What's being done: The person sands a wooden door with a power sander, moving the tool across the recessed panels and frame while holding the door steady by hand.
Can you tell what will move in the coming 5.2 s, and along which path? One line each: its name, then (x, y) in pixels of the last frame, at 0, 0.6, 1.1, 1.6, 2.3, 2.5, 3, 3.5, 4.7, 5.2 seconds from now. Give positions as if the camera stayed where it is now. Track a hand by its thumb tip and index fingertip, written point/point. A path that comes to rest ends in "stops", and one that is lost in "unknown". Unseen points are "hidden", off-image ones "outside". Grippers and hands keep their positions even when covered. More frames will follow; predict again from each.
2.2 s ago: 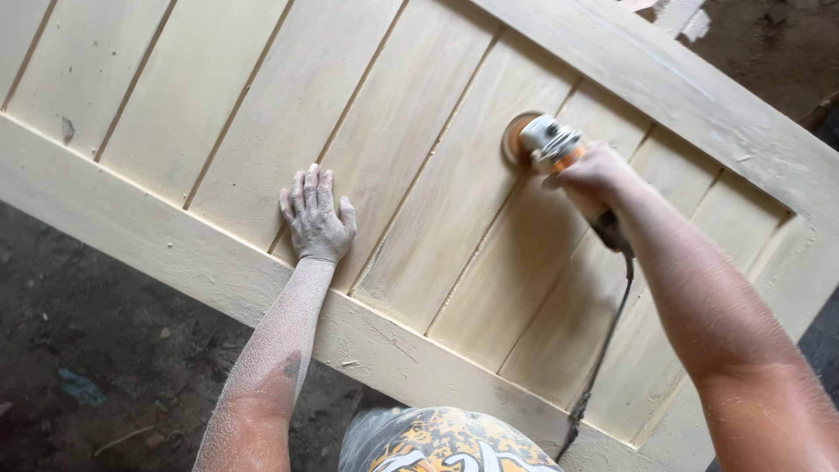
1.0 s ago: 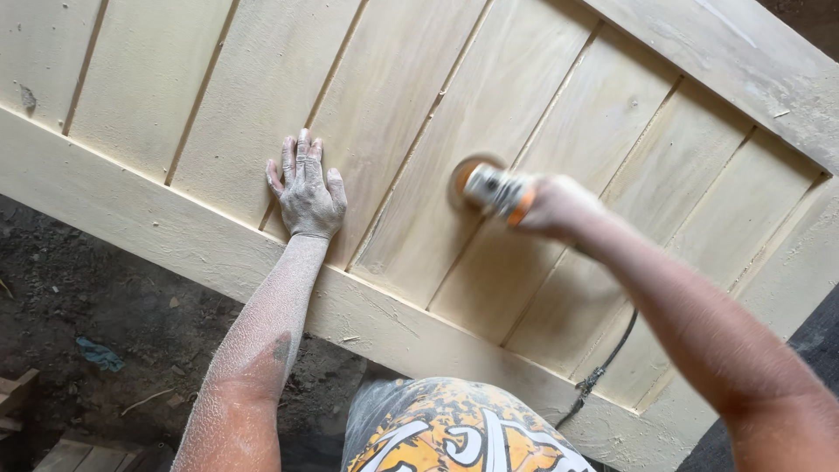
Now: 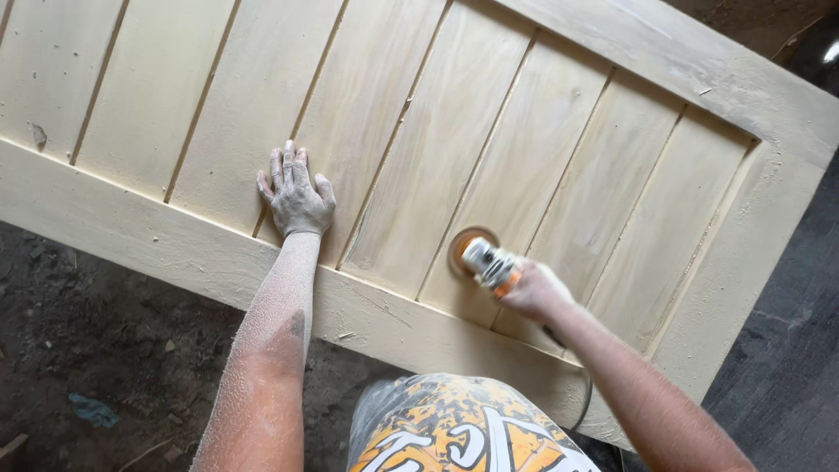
orange and grey corded power sander: (501, 274) (571, 192) (511, 306) (468, 302) (560, 253) (586, 196) (628, 112) (555, 182) (569, 101) (570, 129)
left hand: (316, 179)/(301, 153) (316, 181)/(300, 152) (317, 181)/(301, 152) (318, 181)/(301, 152) (318, 181)/(300, 151) (319, 179)/(301, 150) (318, 181)/(301, 152) (318, 180)/(302, 152) (320, 178)/(303, 150) (409, 180)/(404, 147)
right hand: (490, 289)/(498, 276) (553, 214)/(567, 208) (496, 319)/(503, 301) (463, 324)/(470, 308) (546, 269)/(555, 264) (572, 214)/(583, 205) (603, 131)/(617, 120) (549, 205)/(554, 194) (554, 127)/(569, 115) (561, 157)/(567, 142)

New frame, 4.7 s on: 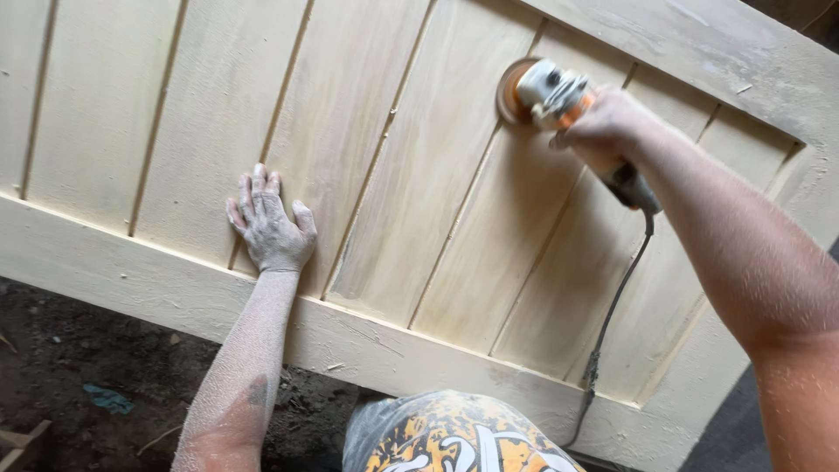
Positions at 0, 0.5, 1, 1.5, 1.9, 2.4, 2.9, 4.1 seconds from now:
orange and grey corded power sander: (574, 113) (575, 147) (589, 74) (599, 87) (590, 99) (629, 154) (637, 90) (581, 225)
left hand: (293, 204)/(272, 174) (389, 213)/(381, 177) (583, 176)/(593, 100) (584, 169)/(590, 96) (581, 181)/(587, 105) (605, 231)/(626, 163) (615, 173)/(632, 100) (569, 309)/(587, 250)
right hand: (556, 145)/(574, 127) (563, 181)/(571, 160) (571, 99)/(585, 95) (574, 105)/(587, 113) (572, 113)/(586, 112) (607, 168)/(616, 168) (613, 112)/(624, 115) (564, 250)/(561, 227)

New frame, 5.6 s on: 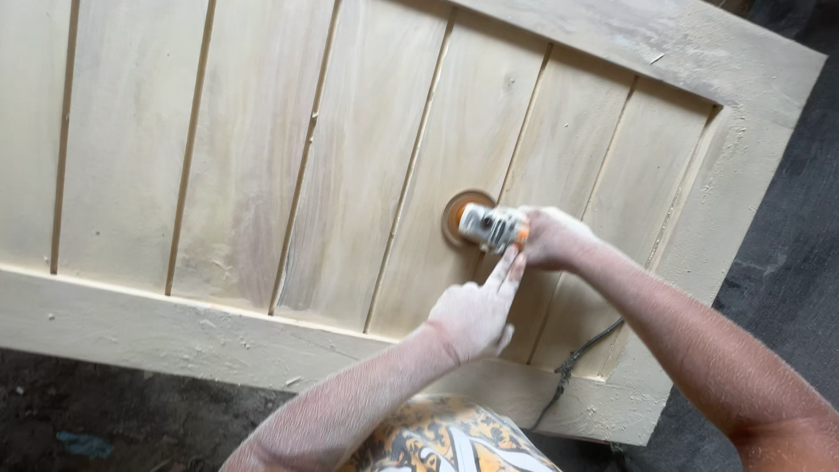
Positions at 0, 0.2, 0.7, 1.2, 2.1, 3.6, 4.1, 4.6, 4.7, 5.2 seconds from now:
orange and grey corded power sander: (511, 231) (523, 163) (575, 92) (503, 280) (512, 63) (541, 116) (493, 353) (595, 385) (585, 378) (557, 358)
left hand: (504, 326)/(514, 253) (515, 256)/(525, 181) (534, 165)/(571, 97) (491, 369)/(514, 301) (502, 142)/(507, 68) (526, 202)/(538, 125) (476, 432)/(485, 375) (359, 330)/(335, 299) stops
right hand: (503, 253)/(497, 220) (512, 191)/(509, 172) (547, 115)/(557, 111) (502, 298)/(506, 270) (499, 89)/(520, 86) (530, 135)/(535, 131) (498, 375)/(500, 346) (583, 416)/(592, 393) (571, 404)/(581, 384) (542, 377)/(552, 363)

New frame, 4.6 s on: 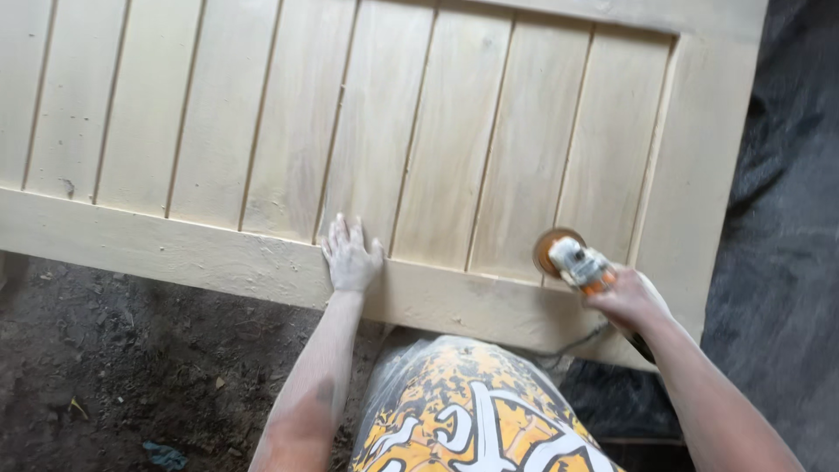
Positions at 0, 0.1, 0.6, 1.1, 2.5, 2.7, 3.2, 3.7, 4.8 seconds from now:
orange and grey corded power sander: (594, 277) (585, 274) (559, 265) (567, 221) (507, 274) (486, 259) (503, 263) (516, 206) (508, 218)
right hand: (585, 304)/(594, 289) (573, 297)/(584, 284) (546, 282)/(557, 275) (552, 242)/(567, 230) (500, 294)/(509, 279) (484, 279)/(500, 273) (500, 285)/(510, 271) (511, 223)/(523, 217) (501, 233)/(514, 228)

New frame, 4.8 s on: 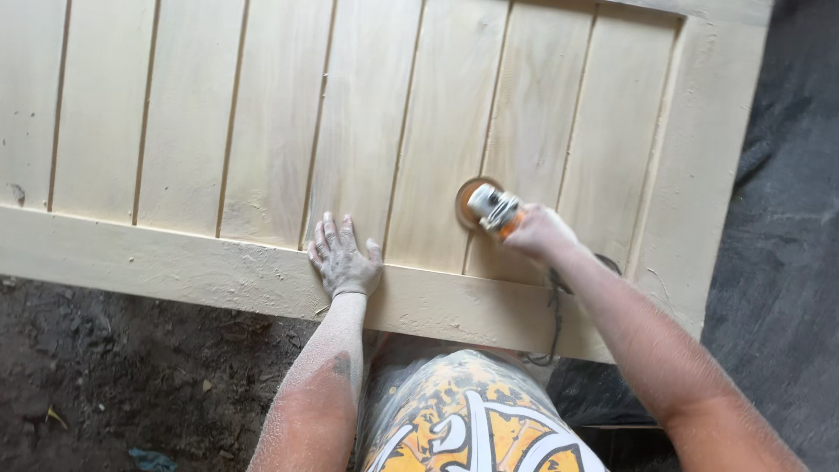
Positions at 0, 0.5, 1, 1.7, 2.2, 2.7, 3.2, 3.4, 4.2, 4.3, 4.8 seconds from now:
orange and grey corded power sander: (507, 219) (531, 267) (563, 135) (500, 263) (559, 264) (568, 291) (503, 269) (509, 276) (593, 140) (589, 107) (589, 150)
right hand: (500, 235)/(513, 229) (530, 290)/(540, 276) (550, 158)/(566, 144) (503, 278)/(513, 267) (537, 287)/(557, 272) (549, 309)/(562, 291) (497, 290)/(506, 273) (502, 293)/(511, 278) (578, 164)/(596, 149) (575, 129)/(595, 121) (574, 172)/(596, 159)

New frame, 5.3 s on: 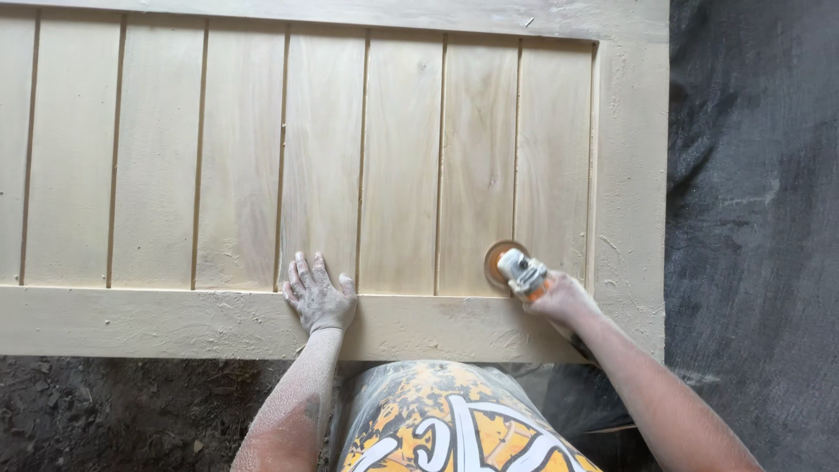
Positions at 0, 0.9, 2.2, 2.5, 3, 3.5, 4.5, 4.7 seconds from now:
orange and grey corded power sander: (532, 285) (557, 127) (545, 233) (527, 155) (544, 69) (480, 64) (489, 60) (479, 64)
right hand: (527, 305)/(533, 290) (541, 141)/(562, 132) (536, 259)/(543, 245) (518, 173)/(534, 164) (525, 84)/(542, 78) (468, 82)/(487, 71) (477, 79)/(494, 65) (465, 84)/(482, 70)

